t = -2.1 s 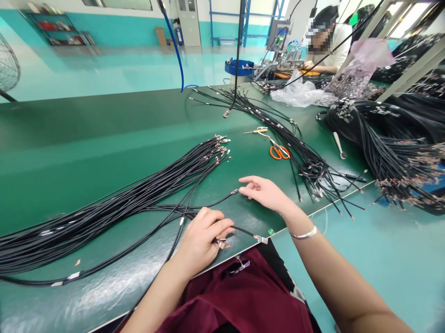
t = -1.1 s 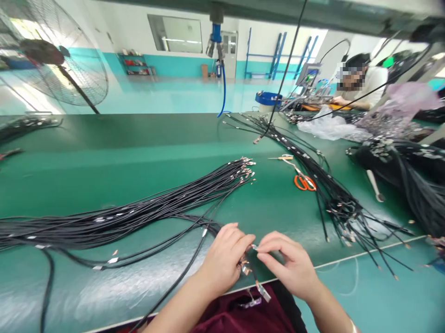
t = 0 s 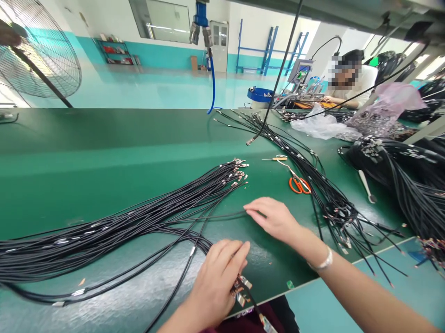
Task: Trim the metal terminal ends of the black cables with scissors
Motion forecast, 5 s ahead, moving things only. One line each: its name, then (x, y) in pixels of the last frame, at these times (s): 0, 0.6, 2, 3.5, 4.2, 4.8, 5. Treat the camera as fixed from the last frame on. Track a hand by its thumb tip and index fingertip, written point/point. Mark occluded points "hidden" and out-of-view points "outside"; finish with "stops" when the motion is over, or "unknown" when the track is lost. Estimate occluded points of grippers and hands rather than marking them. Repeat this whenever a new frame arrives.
bunch of black cables: (202, 242) (198, 244) (198, 241) (200, 245) (196, 245) stops
left hand: (236, 266)/(250, 248) (235, 263)/(247, 249) (231, 266)/(249, 243) (243, 264)/(259, 244) (239, 274)/(254, 255) (245, 281)/(250, 249) (242, 276)/(251, 255)
right hand: (249, 211)/(244, 211) (233, 188)/(228, 188) (276, 291)/(277, 306) (304, 282)/(309, 278) (251, 234)/(244, 236) (252, 266)/(254, 274) (248, 204)/(241, 202)

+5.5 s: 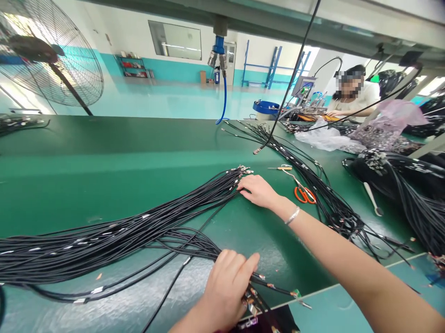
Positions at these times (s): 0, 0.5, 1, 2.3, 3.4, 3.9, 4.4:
left hand: (248, 278)/(260, 258) (253, 277)/(263, 258) (261, 290)/(263, 278) (251, 273)/(261, 262) (254, 279)/(265, 258) (247, 276)/(262, 264) (253, 276)/(265, 264)
right hand: (244, 191)/(239, 191) (268, 249)/(263, 255) (237, 210)/(232, 209) (248, 194)/(251, 194) (270, 263)/(273, 274) (252, 186)/(250, 188) (272, 203)/(270, 211)

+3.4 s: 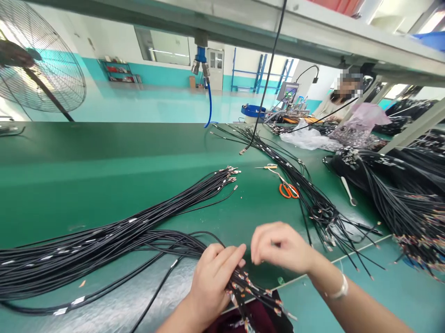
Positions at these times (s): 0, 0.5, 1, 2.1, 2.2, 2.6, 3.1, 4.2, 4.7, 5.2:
black cable with metal terminal: (205, 205) (208, 203) (211, 210) (212, 245) (212, 245) (211, 245) (205, 227) stops
left hand: (238, 271)/(246, 250) (233, 270)/(246, 257) (238, 269)/(248, 257) (234, 275)/(237, 256) (236, 277)/(239, 257) (236, 281)/(244, 258) (238, 276)/(244, 259) unknown
right hand: (250, 252)/(253, 263) (238, 186)/(237, 188) (251, 199)/(251, 207) (243, 242)/(248, 255) (239, 245)/(247, 259) (242, 238)/(248, 252) (256, 204)/(252, 206) (245, 188)/(242, 183) (242, 183)/(239, 185) (238, 181)/(238, 184)

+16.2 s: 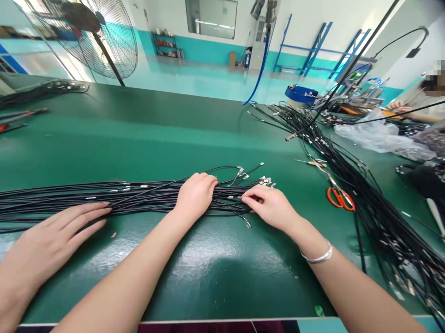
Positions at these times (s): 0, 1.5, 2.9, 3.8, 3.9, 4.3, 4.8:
black cable with metal terminal: hidden (223, 183) (234, 214) (233, 223) (229, 210) (214, 188) (217, 190)
black cable with metal terminal: (240, 216) (240, 216) hidden (250, 231) (243, 232) (238, 241) (238, 241)
left hand: (217, 182)/(219, 183) (233, 192)/(233, 185) (243, 217)/(250, 217) (243, 222)/(251, 224) (236, 207)/(244, 211) (233, 194)/(231, 183) (232, 192)/(233, 193)
right hand: (246, 198)/(243, 201) (276, 202)/(270, 202) (266, 214)/(266, 211) (264, 238)/(260, 240) (267, 247)/(264, 252) (273, 202)/(275, 206) (246, 195)/(244, 197)

